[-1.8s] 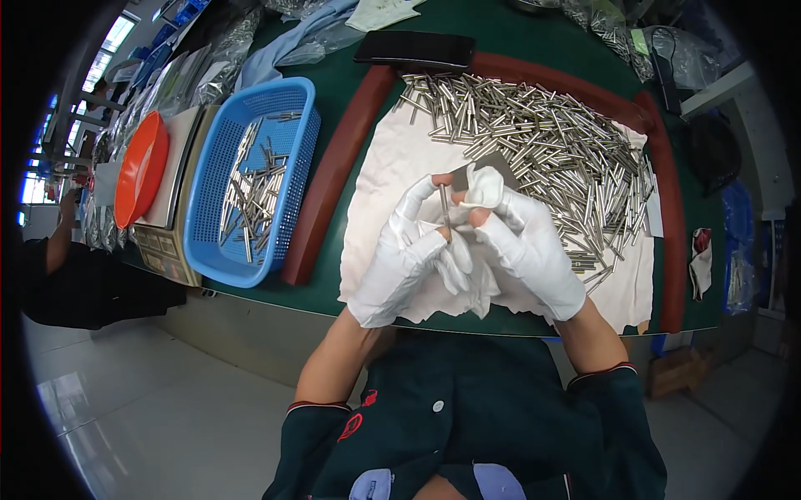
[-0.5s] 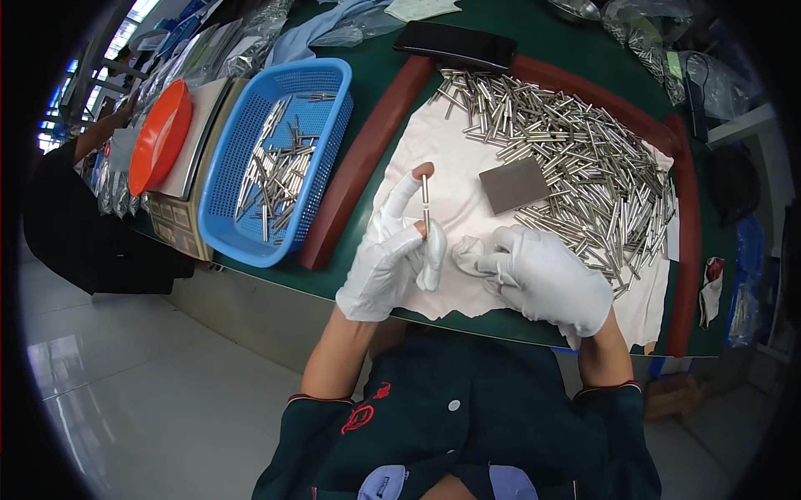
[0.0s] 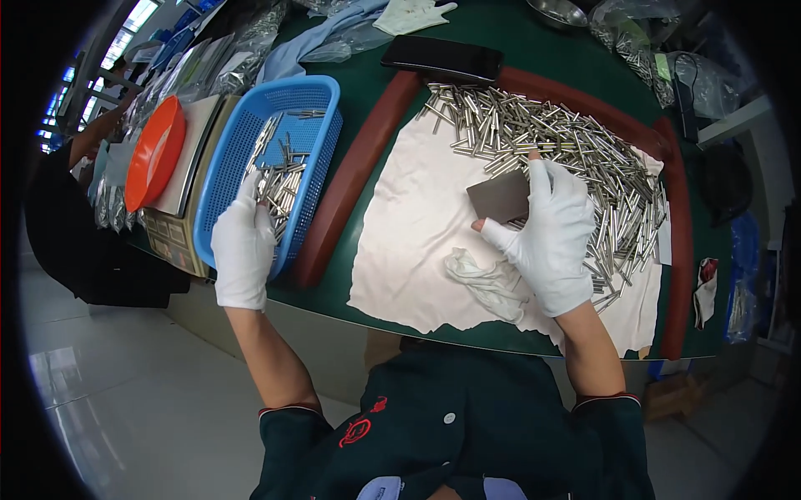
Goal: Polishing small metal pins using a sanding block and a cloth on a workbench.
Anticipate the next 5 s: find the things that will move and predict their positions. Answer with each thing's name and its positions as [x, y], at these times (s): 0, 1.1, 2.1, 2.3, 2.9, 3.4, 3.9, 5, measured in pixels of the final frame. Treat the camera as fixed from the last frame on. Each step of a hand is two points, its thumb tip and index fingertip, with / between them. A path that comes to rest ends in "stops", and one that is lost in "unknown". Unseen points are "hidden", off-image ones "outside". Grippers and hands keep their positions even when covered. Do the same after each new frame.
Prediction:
gray sanding block: [499, 199] [608, 158] [581, 166] [569, 167] [560, 165] [529, 180] [500, 195] [471, 210]
left hand: [251, 207]/[250, 173] [473, 188]/[477, 178] [461, 190]/[467, 182] [446, 202]/[448, 182] [455, 224]/[453, 178] [457, 228]/[455, 179] [462, 232]/[460, 178] [451, 239]/[460, 184]
right hand: [483, 223]/[532, 156] [585, 172]/[641, 153] [570, 186]/[617, 148] [562, 188]/[608, 148] [557, 184]/[604, 148] unknown

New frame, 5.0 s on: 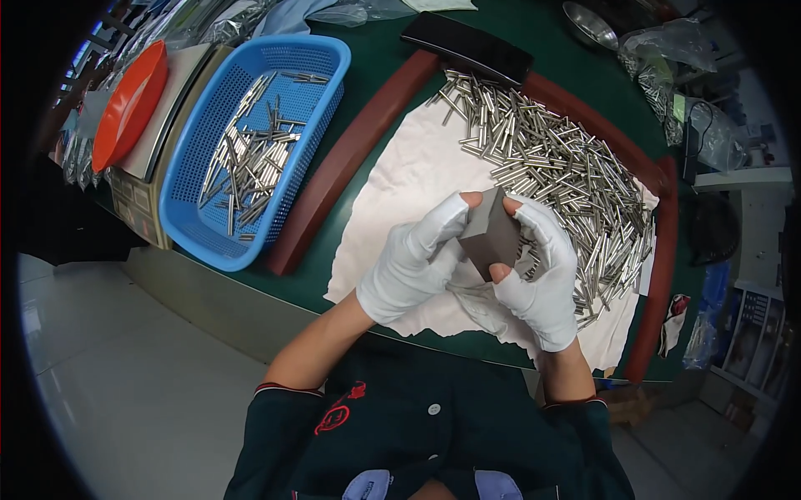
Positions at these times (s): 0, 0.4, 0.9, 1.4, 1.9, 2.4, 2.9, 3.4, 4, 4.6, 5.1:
gray sanding block: [491, 232] [493, 233] [498, 227] [497, 232] [489, 235] [498, 229] [491, 234] [498, 238] [513, 229] stops
left hand: [446, 245]/[470, 192] [449, 250]/[466, 198] [453, 248]/[463, 187] [453, 247]/[462, 187] [457, 250]/[457, 187] [458, 249]/[455, 186] [456, 251]/[456, 186] [451, 252]/[471, 192] [455, 251]/[470, 192] [460, 252]/[465, 191] [459, 251]/[460, 190]
right hand: [484, 273]/[503, 206] [486, 273]/[505, 208] [490, 259]/[513, 206] [496, 257]/[512, 206] [488, 257]/[502, 213] [490, 251]/[508, 213] [489, 251]/[510, 212] [495, 262]/[509, 215] [504, 254]/[524, 209] [499, 250]/[517, 211] [497, 249]/[515, 211]

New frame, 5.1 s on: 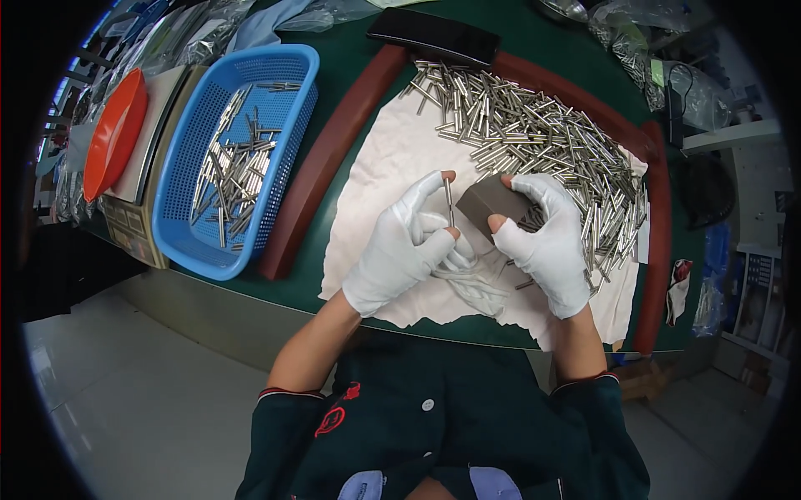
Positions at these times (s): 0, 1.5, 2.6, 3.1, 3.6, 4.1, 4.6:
gray sanding block: [493, 207] [499, 202] [490, 207] [506, 197] [521, 198] [490, 202] [495, 194]
left hand: [446, 235]/[441, 175] [443, 228]/[430, 172] [442, 234]/[449, 175] [439, 228]/[441, 166] [440, 237]/[451, 198] [428, 200]/[433, 190] [416, 189]/[414, 181]
right hand: [484, 229]/[499, 190] [493, 218]/[511, 184] [482, 238]/[496, 188] [502, 216]/[518, 176] [560, 218]/[515, 165] [531, 210]/[483, 174] [528, 199]/[489, 177]

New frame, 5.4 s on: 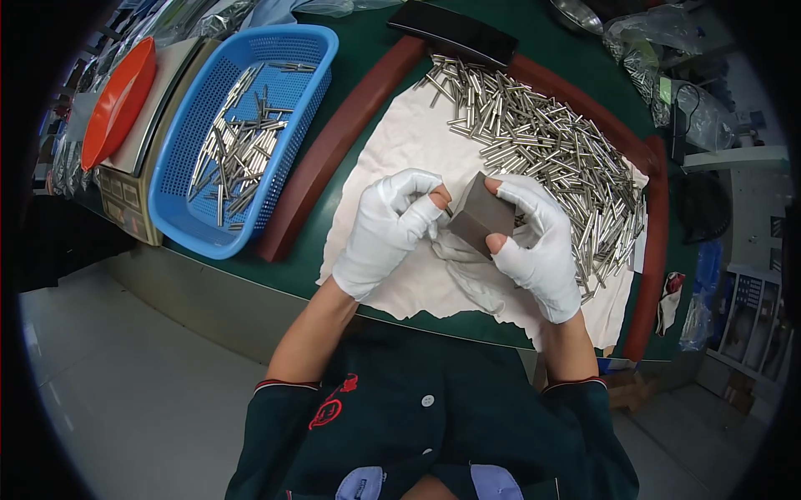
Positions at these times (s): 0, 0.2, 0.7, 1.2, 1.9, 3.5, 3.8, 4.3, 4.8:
gray sanding block: [482, 216] [479, 215] [477, 221] [486, 212] [500, 209] [491, 220] [504, 209] [488, 219] [492, 212]
small metal pin: [447, 210] [446, 211] [446, 216] [453, 225] [452, 227] [459, 237] [454, 233] [458, 237] [456, 228]
left hand: [443, 199]/[444, 197] [442, 199]/[443, 197] [442, 201]/[442, 200] [445, 203]/[444, 204] [443, 199]/[443, 202] [450, 214]/[451, 214] [447, 205]/[447, 207] [449, 208]/[450, 211] [444, 199]/[443, 204]
right hand: [482, 245]/[487, 189] [479, 248]/[485, 190] [481, 247]/[488, 191] [483, 244]/[486, 192] [499, 229]/[504, 182] [489, 246]/[493, 195] [503, 233]/[507, 184] [486, 244]/[486, 199] [487, 235]/[499, 191]

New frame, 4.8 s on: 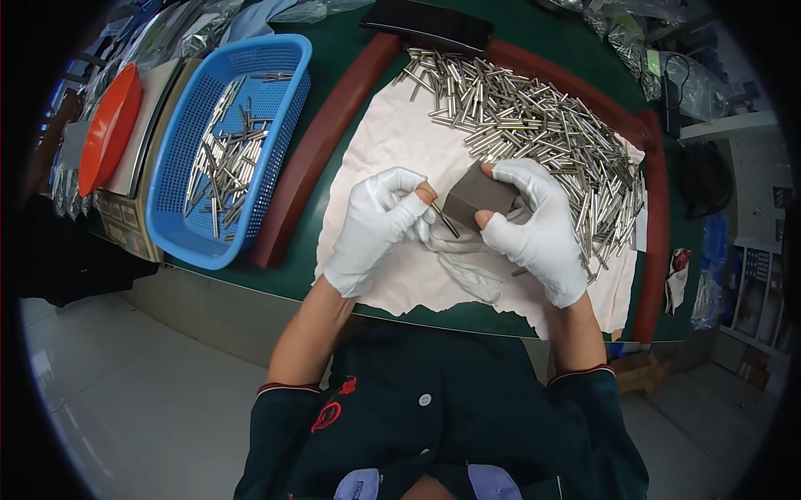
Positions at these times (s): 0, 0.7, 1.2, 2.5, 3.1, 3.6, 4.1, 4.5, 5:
gray sanding block: [479, 199] [499, 164] [501, 173] [501, 173] [501, 173] [501, 173] [501, 173] [497, 176] [586, 148]
small white wiping cloth: [469, 264] [469, 264] [469, 264] [475, 256] [496, 205] [467, 209] [441, 247] [444, 264] [444, 264]
small metal pin: [444, 219] [439, 209] [433, 181] [452, 226] [437, 203] [451, 215] [274, 163] [212, 157] hidden
left hand: [429, 190]/[429, 195] [421, 182]/[423, 188] [405, 174]/[411, 170] [443, 227]/[442, 222] [411, 179]/[410, 183] [441, 195]/[436, 204] [239, 163]/[241, 165] [205, 171]/[197, 159] [416, 155]/[415, 141]
right hand: [476, 222]/[486, 177] [491, 190]/[513, 146] [489, 220]/[509, 180] [459, 227]/[457, 256] [515, 181]/[483, 193] [453, 220]/[452, 217] [434, 269]/[443, 254] [470, 209]/[510, 151] [544, 169]/[627, 135]

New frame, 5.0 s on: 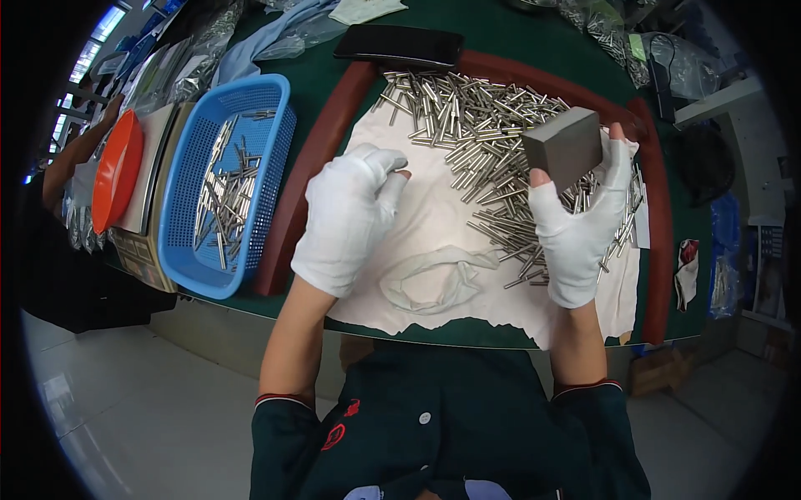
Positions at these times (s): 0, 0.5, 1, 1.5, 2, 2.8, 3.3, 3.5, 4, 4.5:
gray sanding block: [563, 149] [605, 145] [598, 145] [566, 140] [506, 166] [455, 195] [455, 196] [456, 199] [448, 209] [446, 212]
small metal pin: hidden hidden hidden [458, 149] [410, 190] [406, 191] [420, 197] [419, 195] hidden hidden
left hand: [394, 179]/[392, 166] [456, 181]/[456, 166] [462, 181]/[462, 168] [451, 183]/[455, 138] [415, 218]/[405, 163] [409, 221]/[391, 159] [413, 235]/[408, 171] [418, 233]/[406, 166] [412, 233]/[409, 170] [411, 235]/[404, 170]
right hand: [521, 177]/[604, 127] [566, 162]/[645, 141] [567, 163]/[630, 137] [542, 167]/[600, 124] [483, 202]/[540, 131] [446, 238]/[469, 151] [448, 238]/[468, 157] [448, 241]/[461, 165] [444, 251]/[449, 173] [435, 256]/[449, 176]

